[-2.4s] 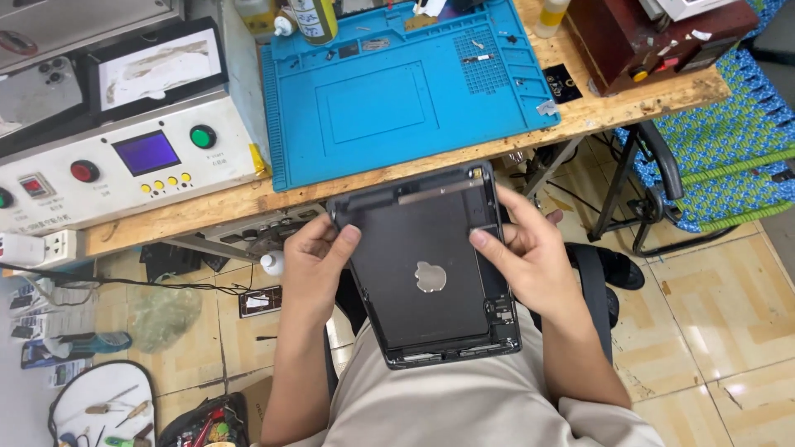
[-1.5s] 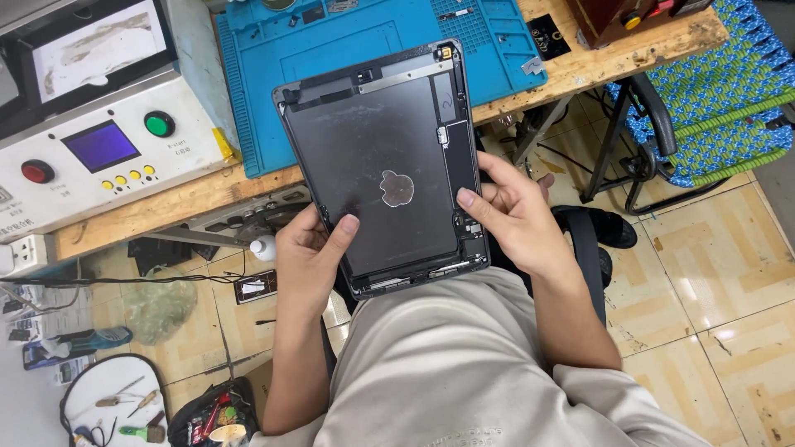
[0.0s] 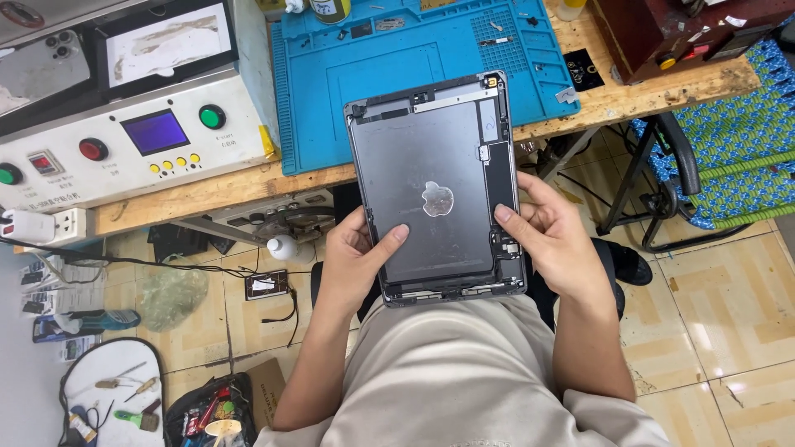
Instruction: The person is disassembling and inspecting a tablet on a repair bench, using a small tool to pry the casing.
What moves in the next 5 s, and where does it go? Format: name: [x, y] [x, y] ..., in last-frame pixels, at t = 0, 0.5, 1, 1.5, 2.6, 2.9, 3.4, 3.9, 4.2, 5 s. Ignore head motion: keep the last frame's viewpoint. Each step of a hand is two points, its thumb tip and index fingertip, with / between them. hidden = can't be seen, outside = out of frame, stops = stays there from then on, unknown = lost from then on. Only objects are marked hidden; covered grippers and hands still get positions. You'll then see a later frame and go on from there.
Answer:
opened gray iPad housing: [435, 192] [433, 191] [435, 184] [436, 187] [462, 253] [459, 255] [424, 214] [404, 130] [401, 132] [368, 161]
left hand: [406, 227]/[399, 212] [400, 225]/[395, 206] [394, 221]/[391, 203] [387, 225]/[386, 210] [374, 310]/[392, 280] [374, 318]/[392, 290] [341, 213]/[362, 216] [335, 153]/[347, 142] [405, 103]/[446, 90] [417, 155]/[464, 141]
right hand: [500, 208]/[495, 168] [499, 208]/[494, 170] [496, 202]/[493, 162] [501, 209]/[497, 167] [526, 261]/[512, 223] [522, 263]/[507, 223] [494, 220]/[479, 187] [472, 208]/[477, 166] [387, 272]/[402, 220] [377, 281]/[354, 259]

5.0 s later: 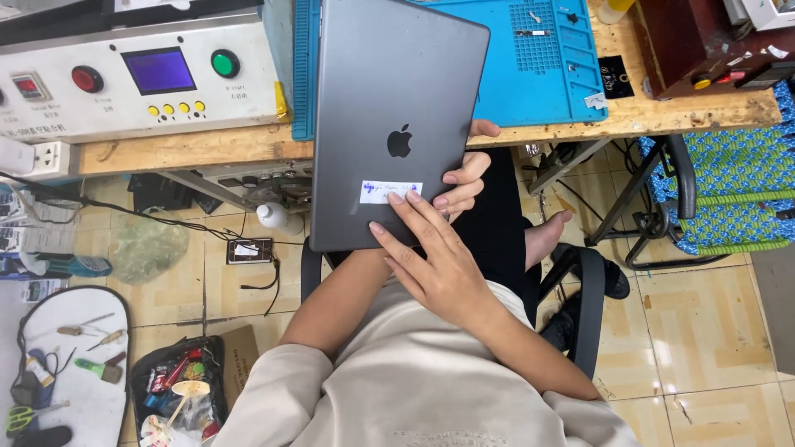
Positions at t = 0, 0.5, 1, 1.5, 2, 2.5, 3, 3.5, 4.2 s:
opened gray iPad housing: [395, 129] [375, 120] [373, 142] [383, 139] [418, 170] [431, 198] [453, 206] [451, 201] [456, 199]
left hand: [446, 130]/[499, 122] [426, 113]/[485, 110] [406, 147]/[441, 140] [403, 150]/[442, 153] [375, 129]/[408, 152] [407, 155]/[442, 176] [405, 170]/[434, 181] [403, 175]/[426, 178] [395, 176]/[412, 181]
right hand: [384, 256]/[366, 230] [386, 269]/[363, 252] [421, 250]/[427, 208] [430, 268]/[421, 218] [474, 289]/[474, 207] [434, 281]/[452, 224] [479, 253]/[499, 218] [498, 240]/[507, 207] [528, 225]/[547, 189]

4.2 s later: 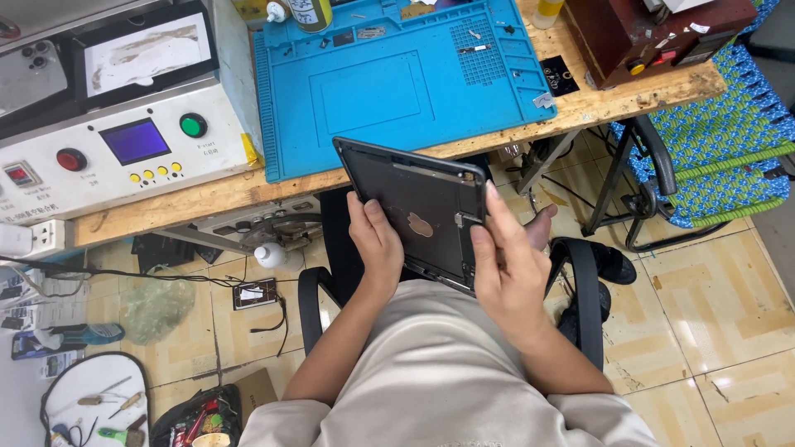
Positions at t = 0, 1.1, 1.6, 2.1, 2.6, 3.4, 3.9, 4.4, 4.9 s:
opened gray iPad housing: [420, 216] [457, 277] [475, 280] [469, 302] [470, 311] [473, 263] [457, 258] [454, 244] [457, 225]
left hand: [362, 204]/[381, 205] [481, 320]/[436, 213] [500, 384]/[467, 292] [435, 304]/[436, 194] [402, 300]/[436, 208] [419, 277]/[401, 191] [432, 268]/[398, 190] [413, 255]/[389, 184] [392, 234]/[411, 201]
right hand: [487, 230]/[495, 194] [433, 206]/[420, 175] [468, 207]/[461, 182] [457, 211]/[445, 190] [460, 221]/[446, 199] [479, 182]/[469, 154] [479, 179]/[474, 151] [503, 173]/[500, 146] [527, 171]/[525, 153]

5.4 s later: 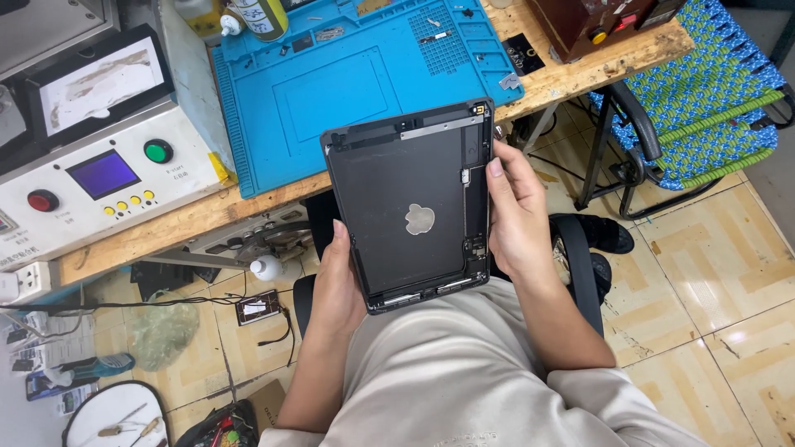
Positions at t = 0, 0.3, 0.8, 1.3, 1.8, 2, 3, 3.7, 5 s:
opened gray iPad housing: [415, 209] [405, 207] [416, 205] [431, 191] [420, 164] [427, 158] [446, 151] [444, 155] [449, 157]
left hand: [336, 218]/[385, 212] [321, 217]/[362, 207] [337, 228]/[374, 225] [343, 234]/[389, 235] [334, 227]/[370, 215] [340, 230]/[376, 217] [349, 239]/[377, 217] [348, 238]/[370, 210] [384, 276]/[381, 222]
right hand: [499, 160]/[487, 139] [486, 180]/[488, 133] [494, 174]/[505, 124] [509, 165]/[523, 117] [508, 176]/[507, 138] [515, 175]/[515, 136] [538, 178]/[548, 134] stops

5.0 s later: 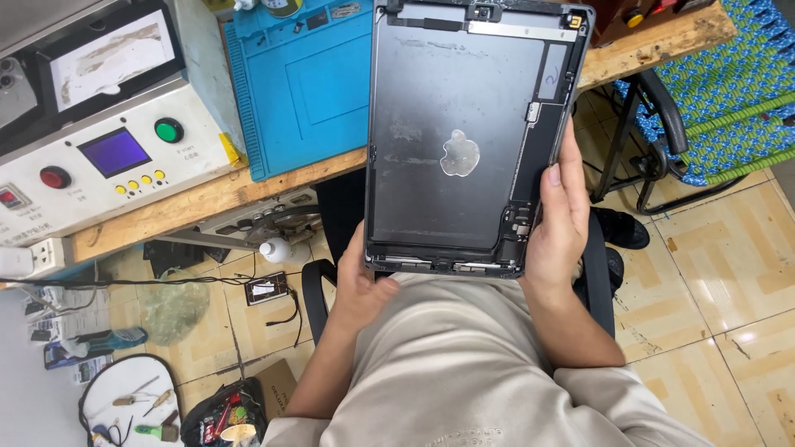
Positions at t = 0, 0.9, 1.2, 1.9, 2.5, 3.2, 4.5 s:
opened gray iPad housing: [466, 143] [406, 199] [399, 206] [421, 183] [476, 133] [493, 121] [479, 122]
left hand: [393, 265]/[392, 209] [323, 169]/[319, 168] [320, 172]/[318, 176] [297, 185]/[306, 159] [260, 58]/[258, 49] [251, 35]/[248, 40] [312, 109]/[330, 103]
right hand: [557, 167]/[572, 116] [510, 191]/[505, 145] [495, 194]/[486, 149] [522, 168]/[512, 126] [551, 130]/[550, 94] [568, 118]/[570, 84] [556, 123]/[556, 89]

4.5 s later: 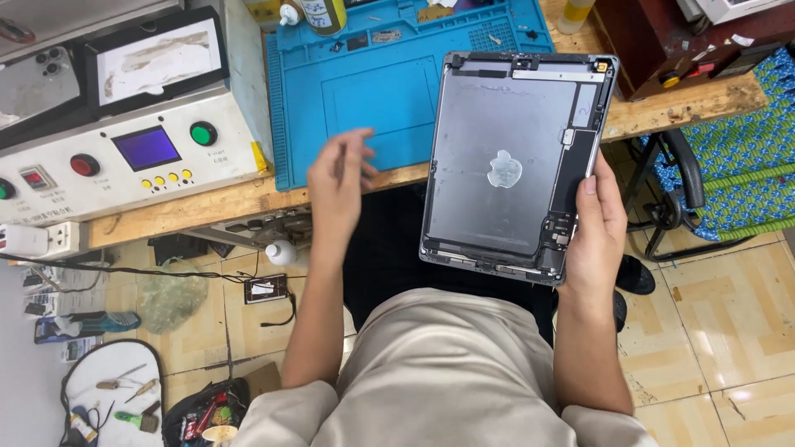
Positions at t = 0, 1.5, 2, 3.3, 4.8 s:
opened gray iPad housing: [512, 169] [467, 168] [453, 167] [429, 151] [411, 139]
left hand: [351, 137]/[367, 131] [389, 252]/[399, 227] [380, 245]/[394, 221] [415, 274]/[388, 228] [298, 188]/[264, 159]
right hand: [591, 181]/[592, 148] [524, 209]/[527, 168] [514, 216]/[519, 169] [504, 232]/[505, 177] [457, 188]/[468, 172]

